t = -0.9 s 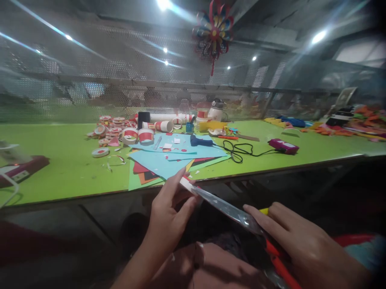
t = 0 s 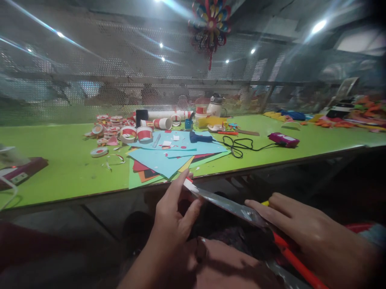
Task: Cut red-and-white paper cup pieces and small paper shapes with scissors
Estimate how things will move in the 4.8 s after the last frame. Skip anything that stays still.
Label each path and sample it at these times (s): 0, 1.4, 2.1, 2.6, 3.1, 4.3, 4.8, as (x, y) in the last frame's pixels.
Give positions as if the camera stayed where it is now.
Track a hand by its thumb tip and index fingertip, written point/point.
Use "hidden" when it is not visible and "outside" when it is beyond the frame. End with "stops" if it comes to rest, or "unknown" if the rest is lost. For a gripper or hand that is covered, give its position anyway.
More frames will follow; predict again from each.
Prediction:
red-and-white paper cup base: (191, 187) (194, 187) (192, 186) (192, 185) (192, 186) (193, 191) (188, 195)
left hand: (198, 198)/(189, 171) (199, 198)/(187, 169) (197, 197)/(185, 168) (196, 196)/(185, 168) (196, 197)/(185, 168) (200, 200)/(193, 175) (193, 200)/(187, 181)
right hand: (271, 237)/(243, 208) (272, 243)/(244, 213) (275, 242)/(248, 212) (263, 249)/(244, 212) (267, 245)/(245, 212) (263, 257)/(240, 227) (262, 243)/(237, 219)

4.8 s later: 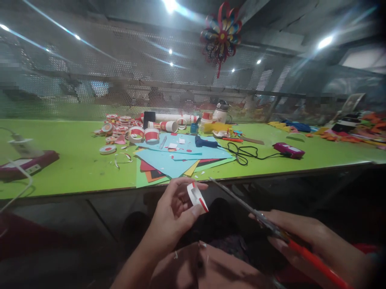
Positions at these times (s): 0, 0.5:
red-and-white paper cup base: (197, 197) (191, 207)
left hand: (202, 203)/(197, 184) (188, 203)/(205, 188)

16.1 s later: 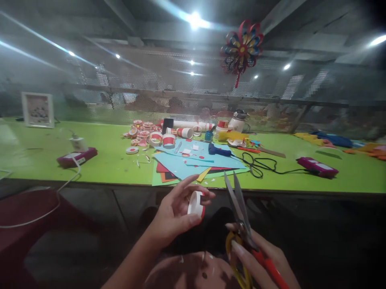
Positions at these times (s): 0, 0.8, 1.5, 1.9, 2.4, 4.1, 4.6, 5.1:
red-and-white paper cup base: (196, 206) (206, 205) (197, 194) (196, 189) (192, 187) (191, 181) (188, 182) (199, 185)
large scissors with red and yellow handles: (246, 235) (235, 208) (251, 212) (244, 238) (236, 240) hidden hidden (250, 246)
left hand: (201, 218)/(198, 176) (212, 219)/(205, 180) (196, 197)/(198, 180) (189, 186)/(196, 174) (184, 181)/(191, 174) (184, 180)/(188, 173) (197, 189)/(188, 171) (208, 195)/(198, 174)
right hand: (237, 245)/(229, 232) (211, 212)/(213, 192) (237, 213)/(234, 201) (233, 241)/(227, 230) (227, 245)/(220, 235) unknown

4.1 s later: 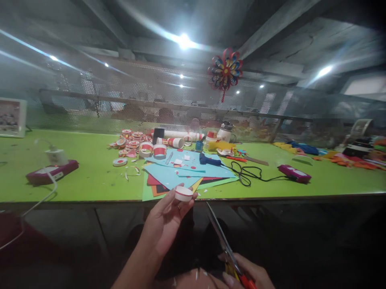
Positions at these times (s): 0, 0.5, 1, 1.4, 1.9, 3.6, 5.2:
red-and-white paper cup base: (184, 193) (182, 195) (192, 197) (201, 205) (204, 210) (198, 189) (189, 191)
large scissors with red and yellow handles: hidden hidden (244, 258) (246, 221) (229, 214) (251, 258) (243, 247)
left hand: (178, 193)/(181, 185) (191, 202)/(181, 183) (202, 207)/(191, 186) (209, 213)/(202, 190) (209, 221)/(207, 195) (207, 194)/(199, 174) (199, 194)/(192, 176)

